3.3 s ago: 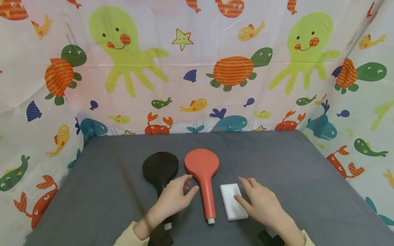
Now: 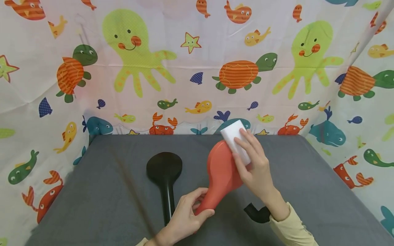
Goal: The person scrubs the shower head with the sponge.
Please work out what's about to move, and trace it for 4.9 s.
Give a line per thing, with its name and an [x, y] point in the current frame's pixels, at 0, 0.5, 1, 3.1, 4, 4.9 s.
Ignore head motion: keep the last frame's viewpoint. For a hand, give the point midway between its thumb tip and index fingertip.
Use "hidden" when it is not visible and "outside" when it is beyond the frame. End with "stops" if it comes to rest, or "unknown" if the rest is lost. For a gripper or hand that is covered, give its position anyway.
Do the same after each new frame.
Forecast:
coral red shower head: [222, 180] [218, 168] [219, 177] [209, 156] [206, 167] [208, 168]
white sponge: [235, 139] [202, 185] [247, 139] [209, 175] [233, 163] [245, 156]
left hand: [217, 200] [213, 196] [215, 197] [207, 189] [207, 188] [204, 187]
right hand: [233, 149] [213, 196] [246, 146] [218, 183] [236, 169] [248, 153]

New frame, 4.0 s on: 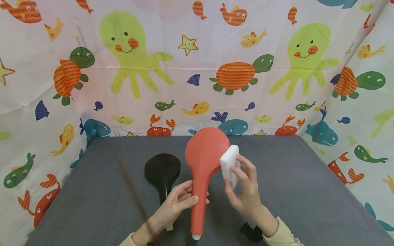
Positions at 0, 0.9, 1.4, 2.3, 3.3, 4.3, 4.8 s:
coral red shower head: [203, 168] [205, 170] [205, 169] [212, 175] [201, 180] [207, 168] [205, 170]
white sponge: [230, 165] [241, 157] [240, 147] [244, 142] [206, 160] [246, 150] [232, 152]
left hand: [204, 189] [201, 189] [200, 188] [199, 186] [194, 184] [200, 182] [206, 190]
right hand: [233, 171] [245, 154] [243, 148] [247, 142] [209, 175] [249, 146] [232, 154]

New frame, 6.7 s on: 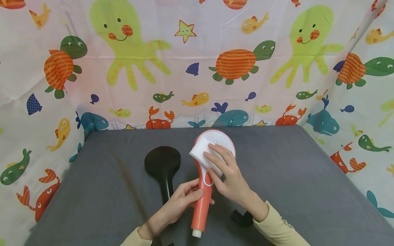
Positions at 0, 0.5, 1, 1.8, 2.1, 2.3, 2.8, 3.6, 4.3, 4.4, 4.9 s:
coral red shower head: [207, 174] [205, 170] [208, 167] [193, 155] [197, 149] [191, 154] [192, 154] [195, 164] [195, 161] [195, 162] [181, 156]
white sponge: [204, 154] [209, 157] [224, 144] [202, 187] [202, 172] [201, 192] [203, 170] [216, 164] [212, 172] [214, 165] [197, 199]
left hand: [209, 184] [208, 182] [208, 181] [195, 168] [197, 171] [194, 168] [199, 178] [202, 180] [200, 176] [201, 176] [191, 166]
right hand: [209, 160] [214, 162] [224, 150] [208, 192] [206, 178] [209, 201] [205, 181] [215, 168] [211, 174] [214, 168] [199, 206]

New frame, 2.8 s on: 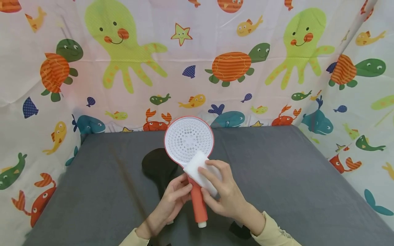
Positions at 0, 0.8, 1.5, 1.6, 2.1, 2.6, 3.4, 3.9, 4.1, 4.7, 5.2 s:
coral red shower head: [189, 155] [193, 165] [192, 162] [192, 163] [178, 158] [187, 159] [184, 153] [180, 155] stops
white sponge: [200, 170] [213, 165] [209, 173] [211, 165] [195, 200] [199, 164] [197, 160] [190, 205] [195, 178] [199, 197] [199, 180]
left hand: [197, 178] [199, 181] [198, 176] [199, 177] [189, 167] [200, 176] [196, 177] [186, 164] [190, 170] [186, 166] [190, 170]
right hand: [203, 182] [212, 168] [209, 174] [211, 169] [197, 207] [201, 173] [198, 170] [194, 210] [196, 184] [199, 195] [200, 185]

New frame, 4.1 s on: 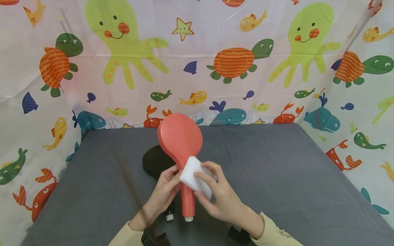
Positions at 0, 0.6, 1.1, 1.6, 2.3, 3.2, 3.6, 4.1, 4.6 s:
coral red shower head: [183, 153] [177, 152] [186, 155] [199, 159] [185, 153] [204, 160] [208, 165] [206, 169] [204, 165]
white sponge: [195, 176] [199, 196] [199, 179] [212, 166] [205, 189] [219, 205] [234, 194] [229, 191] [229, 190]
left hand: [190, 168] [186, 164] [190, 168] [195, 172] [187, 166] [200, 167] [205, 167] [205, 171] [204, 174]
right hand: [196, 183] [199, 194] [200, 183] [212, 165] [205, 186] [221, 211] [234, 190] [228, 190] [227, 189]

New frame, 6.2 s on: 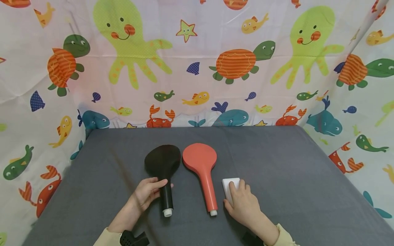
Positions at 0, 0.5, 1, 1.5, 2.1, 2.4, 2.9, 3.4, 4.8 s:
black shower head: [164, 172] [185, 161] [196, 170] [197, 156] [199, 170] [193, 149] [199, 164] [194, 148] [189, 156]
white sponge: [230, 190] [195, 175] [197, 142] [183, 176] [218, 136] [193, 170] [217, 129] [191, 172] [216, 155]
left hand: [170, 179] [184, 182] [194, 192] [192, 189] [195, 192] [191, 186] [196, 190] [191, 183] [192, 187]
right hand: [229, 193] [200, 183] [199, 154] [188, 185] [216, 145] [198, 178] [218, 138] [196, 182] [219, 160]

